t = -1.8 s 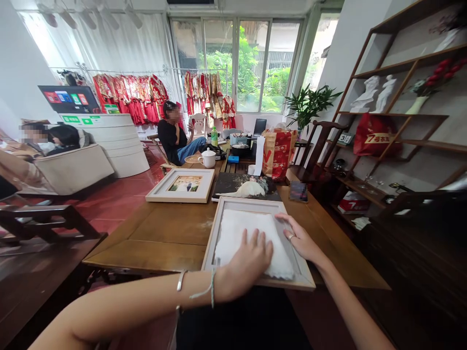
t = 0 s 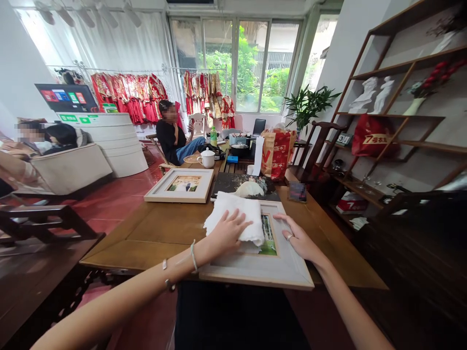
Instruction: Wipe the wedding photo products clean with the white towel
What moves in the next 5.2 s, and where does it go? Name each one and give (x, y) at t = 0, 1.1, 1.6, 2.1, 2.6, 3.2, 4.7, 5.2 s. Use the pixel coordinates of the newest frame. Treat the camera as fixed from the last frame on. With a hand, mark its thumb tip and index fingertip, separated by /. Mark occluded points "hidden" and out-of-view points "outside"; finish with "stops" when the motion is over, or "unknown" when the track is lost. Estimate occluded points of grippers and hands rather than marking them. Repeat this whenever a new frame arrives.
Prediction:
white towel: (235, 219) (228, 209) (233, 250) (229, 211) (230, 222) (230, 226) (238, 241) (234, 211)
left hand: (236, 240)/(253, 223) (231, 226)/(245, 210) (232, 281)/(256, 251) (233, 227)/(246, 208) (232, 244)/(250, 222) (231, 247)/(248, 221) (250, 271)/(259, 242) (246, 226)/(245, 207)

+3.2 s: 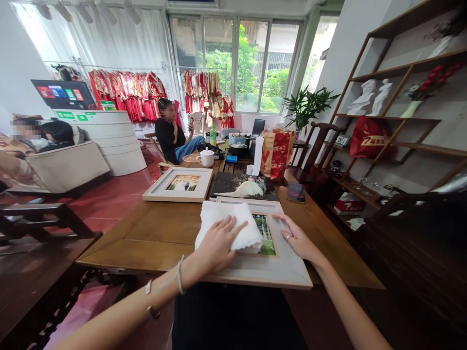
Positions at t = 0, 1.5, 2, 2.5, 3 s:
white towel: (228, 227) (236, 242) (232, 212) (244, 235) (245, 215)
left hand: (229, 248)/(247, 222) (249, 273)/(258, 243) (244, 227)/(243, 207) (253, 259)/(267, 240) (247, 234)/(262, 215)

